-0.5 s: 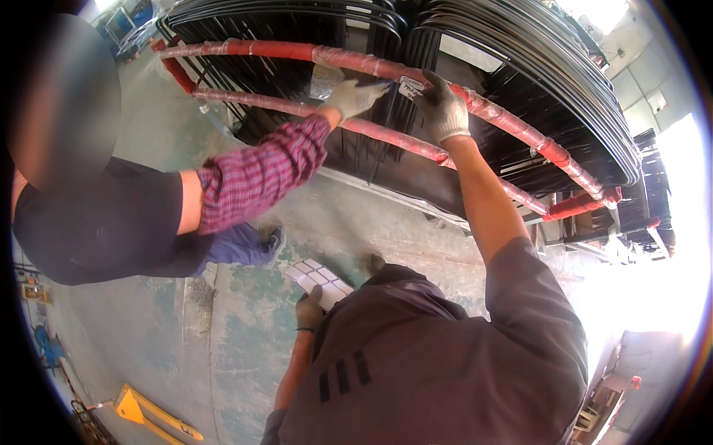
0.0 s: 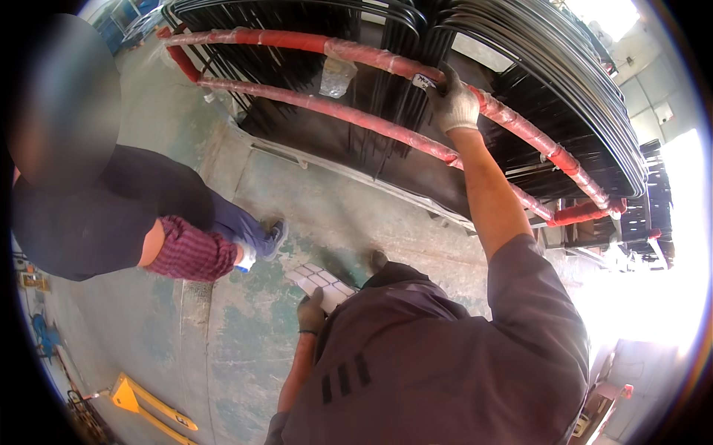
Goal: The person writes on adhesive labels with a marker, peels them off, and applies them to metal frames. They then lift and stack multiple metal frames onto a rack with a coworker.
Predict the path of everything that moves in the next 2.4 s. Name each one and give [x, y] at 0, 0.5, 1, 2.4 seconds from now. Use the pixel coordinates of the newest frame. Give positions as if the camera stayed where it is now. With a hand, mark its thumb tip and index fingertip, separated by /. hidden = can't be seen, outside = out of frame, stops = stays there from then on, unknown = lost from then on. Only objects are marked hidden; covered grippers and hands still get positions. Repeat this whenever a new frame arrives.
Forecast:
sheet of adhesive labels: [320, 285] [318, 278] [321, 280] [489, 360]
left hand: [317, 287]/[322, 288] [314, 280]/[320, 282] [314, 278]/[319, 279] [477, 364]/[471, 356]
right hand: [430, 88]/[443, 64] [429, 81]/[453, 68] [416, 81]/[440, 73] [486, 371]/[484, 366]

